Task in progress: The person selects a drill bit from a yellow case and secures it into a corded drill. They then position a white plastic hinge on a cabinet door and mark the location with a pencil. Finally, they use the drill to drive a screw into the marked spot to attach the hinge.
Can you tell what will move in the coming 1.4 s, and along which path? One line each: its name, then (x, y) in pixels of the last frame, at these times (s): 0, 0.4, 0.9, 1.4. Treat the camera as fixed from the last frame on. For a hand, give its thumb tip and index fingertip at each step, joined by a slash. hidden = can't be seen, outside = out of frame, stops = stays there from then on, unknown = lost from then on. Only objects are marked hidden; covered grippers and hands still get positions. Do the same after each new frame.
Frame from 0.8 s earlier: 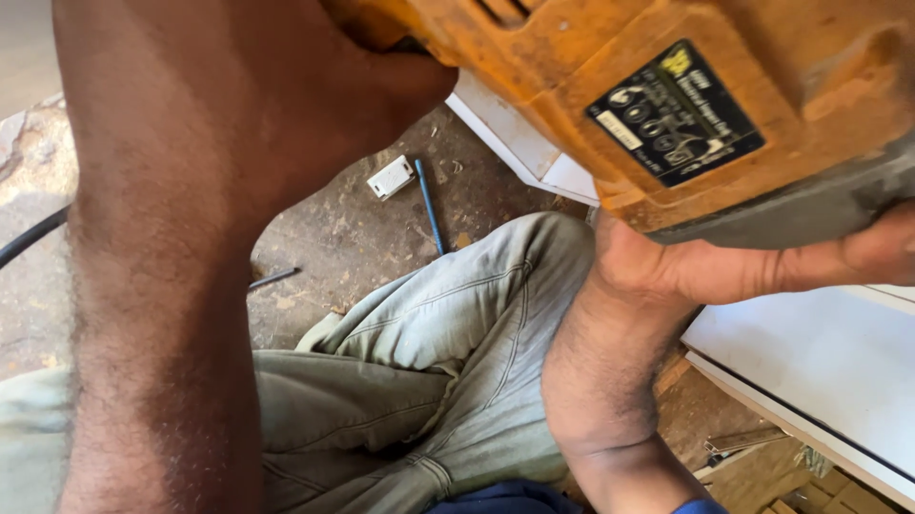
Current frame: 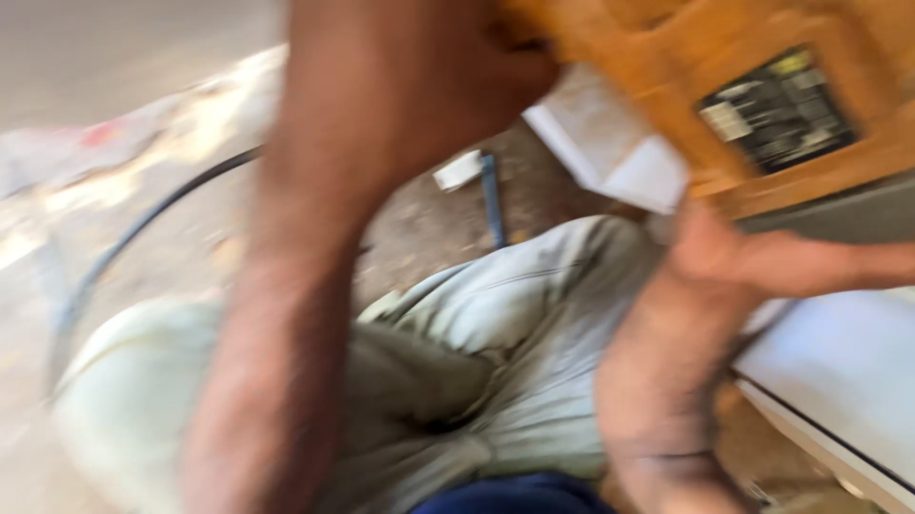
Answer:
orange corded drill: (758, 100) (350, 272) outside outside
left hand: (516, 38)/(491, 6) (328, 329)/(195, 238) outside outside

